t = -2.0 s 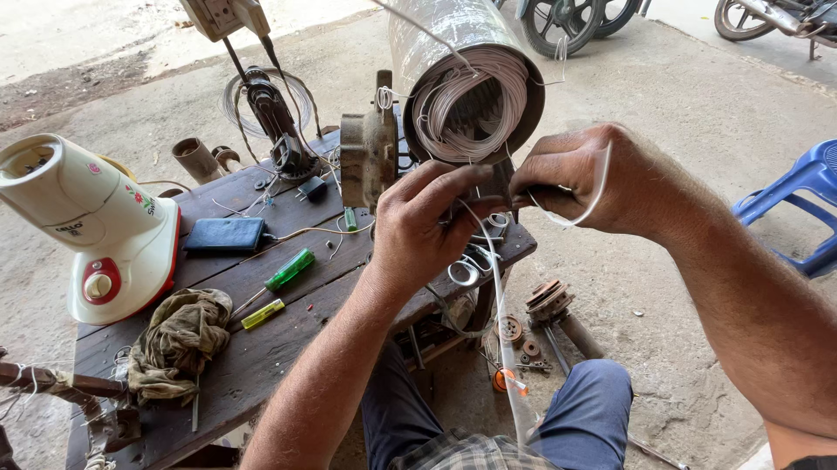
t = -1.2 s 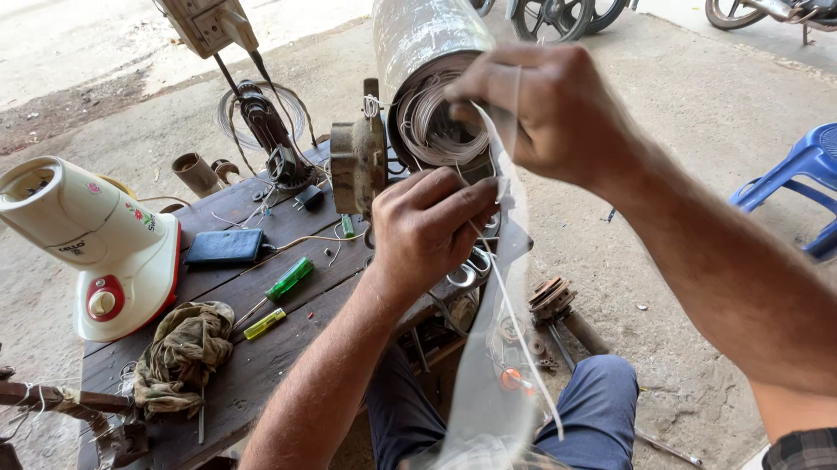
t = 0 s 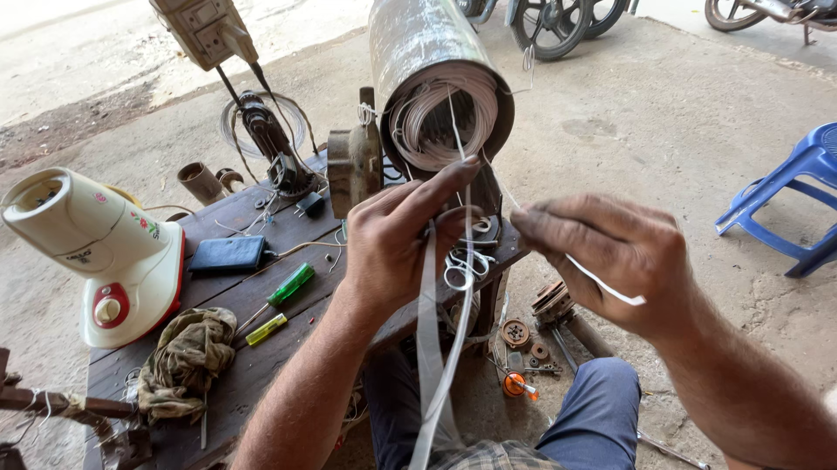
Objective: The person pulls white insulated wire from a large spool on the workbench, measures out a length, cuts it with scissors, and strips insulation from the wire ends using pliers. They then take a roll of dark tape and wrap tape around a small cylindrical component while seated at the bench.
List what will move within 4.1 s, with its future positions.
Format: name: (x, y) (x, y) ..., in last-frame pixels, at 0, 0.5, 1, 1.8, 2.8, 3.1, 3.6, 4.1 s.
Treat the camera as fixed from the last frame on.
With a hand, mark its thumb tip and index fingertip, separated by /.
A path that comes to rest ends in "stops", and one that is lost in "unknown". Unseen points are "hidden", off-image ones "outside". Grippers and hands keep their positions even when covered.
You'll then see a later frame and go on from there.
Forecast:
white insulated wire lead: (429, 294) (433, 286) (431, 291) (431, 291) (417, 302) (472, 256) (452, 285) (452, 285)
white insulated wire lead: (575, 265) (520, 202) (520, 202) (545, 214) (564, 232) (556, 250) (559, 250) (567, 248)
left hand: (476, 215)/(467, 164) (457, 218)/(425, 156) (411, 238)/(337, 186) (468, 270)/(455, 238) (432, 240)/(438, 223) (504, 304)/(506, 276) (434, 215)/(324, 107) (408, 213)/(318, 98)
right hand: (523, 244)/(516, 223) (544, 81)/(547, 53) (514, 73)/(505, 73) (488, 206)/(490, 199) (531, 223)/(540, 220) (522, 245)/(530, 230) (531, 245)/(536, 234) (541, 243)/(549, 232)

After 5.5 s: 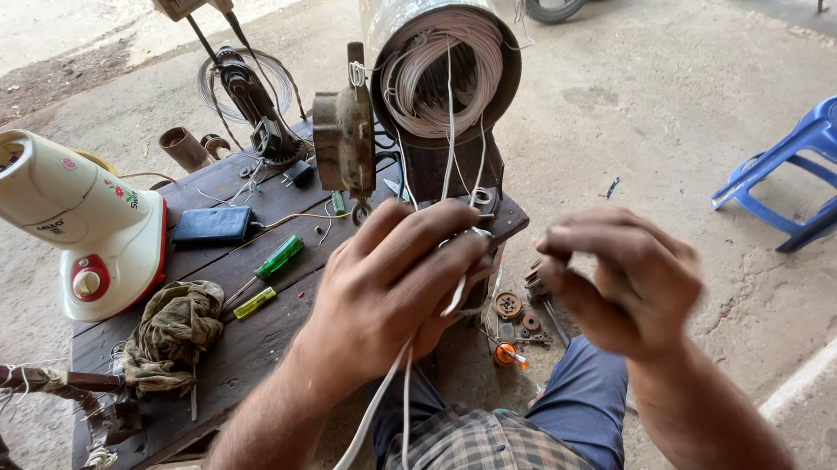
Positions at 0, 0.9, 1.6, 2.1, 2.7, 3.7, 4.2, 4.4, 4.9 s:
large metal scissors: hidden (464, 246) (469, 247) (559, 207) (518, 214) (502, 361) (501, 333) (490, 327) (477, 321)
white insulated wire lead: (411, 196) (432, 263) (416, 242) (421, 243) (422, 246) (440, 232) (442, 251) (440, 247) (442, 236)
white insulated wire lead: (450, 163) (458, 188) (447, 161) (448, 164) (445, 165) (463, 157) (474, 173) (467, 163) (467, 152)
white insulated wire lead: (476, 189) (474, 223) (467, 199) (468, 203) (465, 211) (476, 196) (483, 208) (478, 204) (478, 195)
left hand: (473, 275)/(478, 242) (451, 330)/(436, 324) (440, 325)/(420, 320) (441, 325)/(422, 319) (442, 327)/(422, 319) (482, 324)/(458, 344) (479, 336)/(464, 348) (470, 336)/(458, 345) (462, 331)/(440, 343)
right hand: (553, 259)/(566, 243) (466, 257)/(469, 253) (483, 263)/(485, 259) (579, 231)/(585, 223) (542, 233)/(545, 220) (535, 399)/(494, 389) (577, 379)/(492, 357) (562, 386)/(463, 342) (547, 376)/(454, 338)

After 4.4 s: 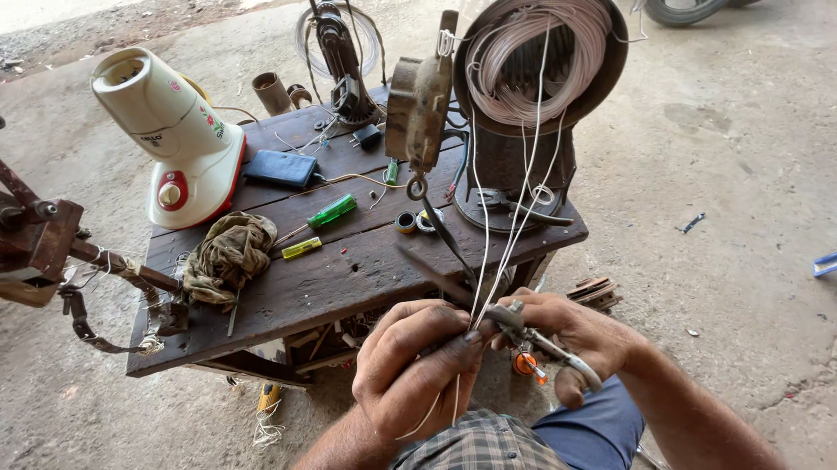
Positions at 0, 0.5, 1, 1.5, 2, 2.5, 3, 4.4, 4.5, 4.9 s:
large metal scissors: (517, 329) (505, 318) (500, 302) (477, 295) (473, 267) (507, 339) (560, 351) (657, 303) (662, 302) (660, 292)
white insulated wire lead: (485, 235) (489, 223) (483, 212) (476, 198) (480, 178) stops
white insulated wire lead: (534, 150) (536, 141) (527, 133) (516, 126) (524, 124) stops
white insulated wire lead: (535, 198) (538, 189) (537, 179) (516, 169) (551, 180) (551, 180) (551, 180) (628, 196) (635, 188) (609, 188)
short white wire offcuts: hidden hidden hidden hidden (401, 361) (341, 237) (375, 228) (380, 219) stops
left hand: (493, 330)/(477, 334) (486, 323)/(461, 328) (473, 304)/(440, 318) (434, 282)/(403, 301) (487, 316)/(459, 321) (359, 253)/(344, 226) (379, 253)/(362, 225) (606, 216)/(621, 188) (618, 246)/(621, 190) (630, 244)/(587, 200)
right hand: (576, 407)/(484, 336) (562, 394)/(476, 330) (533, 384)/(474, 305) (484, 375)/(493, 335) (469, 338)/(496, 318) (495, 376)/(525, 369) (537, 384)/(555, 388) (601, 338)/(650, 346) (605, 332)/(655, 342) (610, 323)/(663, 336)

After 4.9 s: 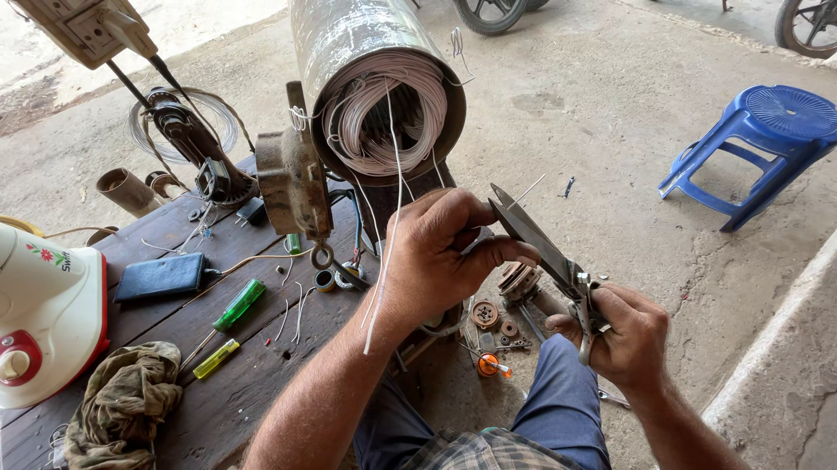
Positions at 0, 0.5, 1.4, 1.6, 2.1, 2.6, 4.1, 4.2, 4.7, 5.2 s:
large metal scissors: (570, 277) (565, 283) (563, 283) (561, 287) (570, 295) (559, 285) (588, 264) (589, 264) (583, 264) (576, 262)
white insulated wire lead: (399, 189) (399, 189) (399, 189) (399, 189) (399, 189) (399, 189) (412, 156) stops
white insulated wire lead: (497, 215) (493, 228) (484, 230) (489, 230) (436, 197) (494, 224) hidden hidden hidden hidden
left hand: (532, 256)/(483, 229) (532, 250)/(477, 238) (524, 261)/(470, 235) (526, 260)/(471, 242) (540, 262)/(464, 262) (486, 239)/(488, 220) (493, 223)/(499, 194) (491, 219)/(493, 193) (488, 211)/(481, 199) (532, 268)/(474, 215)
right hand: (543, 320)/(587, 313) (536, 326)/(570, 318) (547, 338)/(586, 325) (544, 338)/(578, 326) (544, 334)/(559, 334) (544, 348)/(571, 315) (550, 309)/(610, 304) (549, 308)/(609, 302) (550, 329)/(602, 303) (546, 324)/(593, 305)

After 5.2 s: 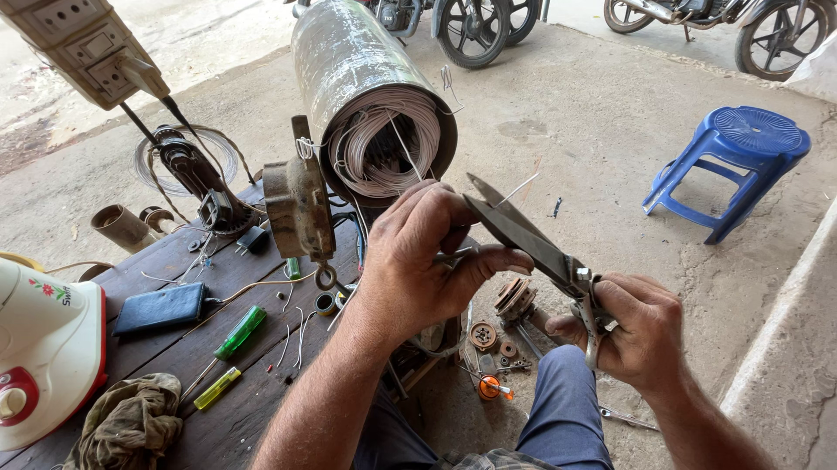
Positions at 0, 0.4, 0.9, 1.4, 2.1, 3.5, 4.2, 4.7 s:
large metal scissors: (568, 272) (559, 268) (559, 267) (632, 293) (551, 312) (519, 298) (487, 301) (512, 327)
white insulated wire lead: (362, 222) (362, 222) (362, 222) (362, 222) (370, 229) (365, 218) (348, 224) (345, 236)
white insulated wire lead: (418, 174) (418, 170) (415, 175) (438, 231) stops
left hand: (526, 274)/(472, 227) (520, 253)/(464, 223) (521, 241)/(453, 238) (487, 354)/(436, 315) (468, 280)/(472, 255) (466, 292)/(438, 251) (450, 283)/(413, 268) (451, 293)/(416, 266)
right hand: (544, 332)/(586, 312) (540, 324)/(579, 303) (533, 316)/(575, 308) (585, 340)/(609, 304) (523, 359)/(560, 316) (497, 341)/(528, 330) (472, 353)/(496, 336) (499, 371)/(520, 360)

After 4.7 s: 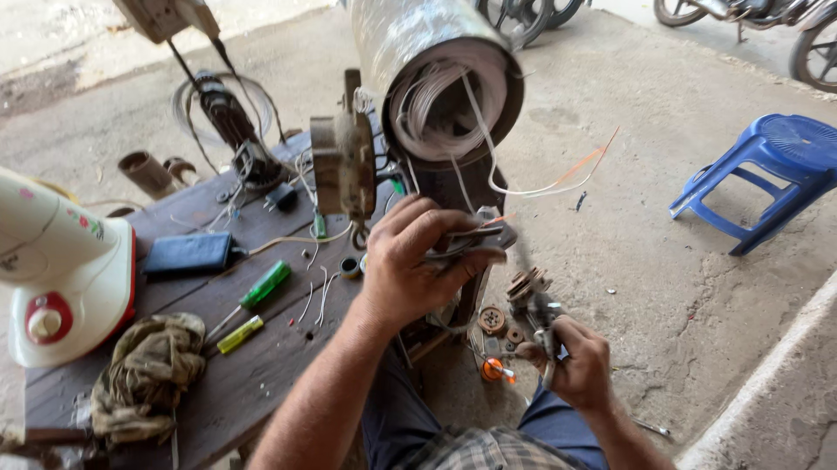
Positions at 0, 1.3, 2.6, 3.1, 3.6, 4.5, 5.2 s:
white insulated wire lead: (415, 183) (435, 198) (423, 207) (423, 210) (425, 206) (432, 200) (435, 197)
white insulated wire lead: (560, 180) (560, 180) (455, 226) (451, 235) (446, 217) (454, 214) (456, 210)
left hand: (499, 260)/(468, 228) (466, 244)/(470, 230) (465, 263)/(458, 250) (465, 265)/(453, 253) (467, 260)/(473, 235) (471, 263)/(484, 249) (487, 257)/(487, 242)
right hand: (521, 348)/(543, 341) (602, 208)/(643, 177) (504, 277)/(485, 241) (477, 280)/(469, 246) (488, 268)/(480, 242) (502, 262)/(506, 262) (547, 208)/(555, 200)

